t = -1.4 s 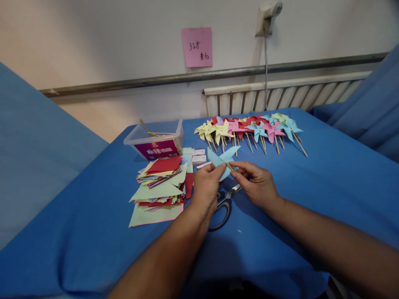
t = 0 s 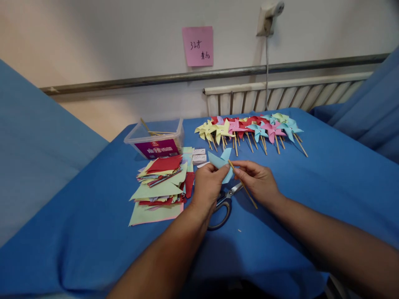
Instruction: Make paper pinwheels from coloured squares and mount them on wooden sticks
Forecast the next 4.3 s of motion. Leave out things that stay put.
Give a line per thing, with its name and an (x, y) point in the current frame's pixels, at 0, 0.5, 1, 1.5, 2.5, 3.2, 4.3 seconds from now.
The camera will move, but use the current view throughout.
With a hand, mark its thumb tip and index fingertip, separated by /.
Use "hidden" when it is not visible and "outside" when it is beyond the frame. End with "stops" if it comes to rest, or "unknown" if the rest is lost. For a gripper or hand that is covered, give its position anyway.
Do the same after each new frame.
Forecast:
right hand: (234, 170)/(230, 163) (234, 169)/(230, 163) (234, 169)/(230, 163) (235, 169)/(230, 162) (235, 170)/(231, 162) (234, 171)/(232, 164) (233, 172)/(239, 173)

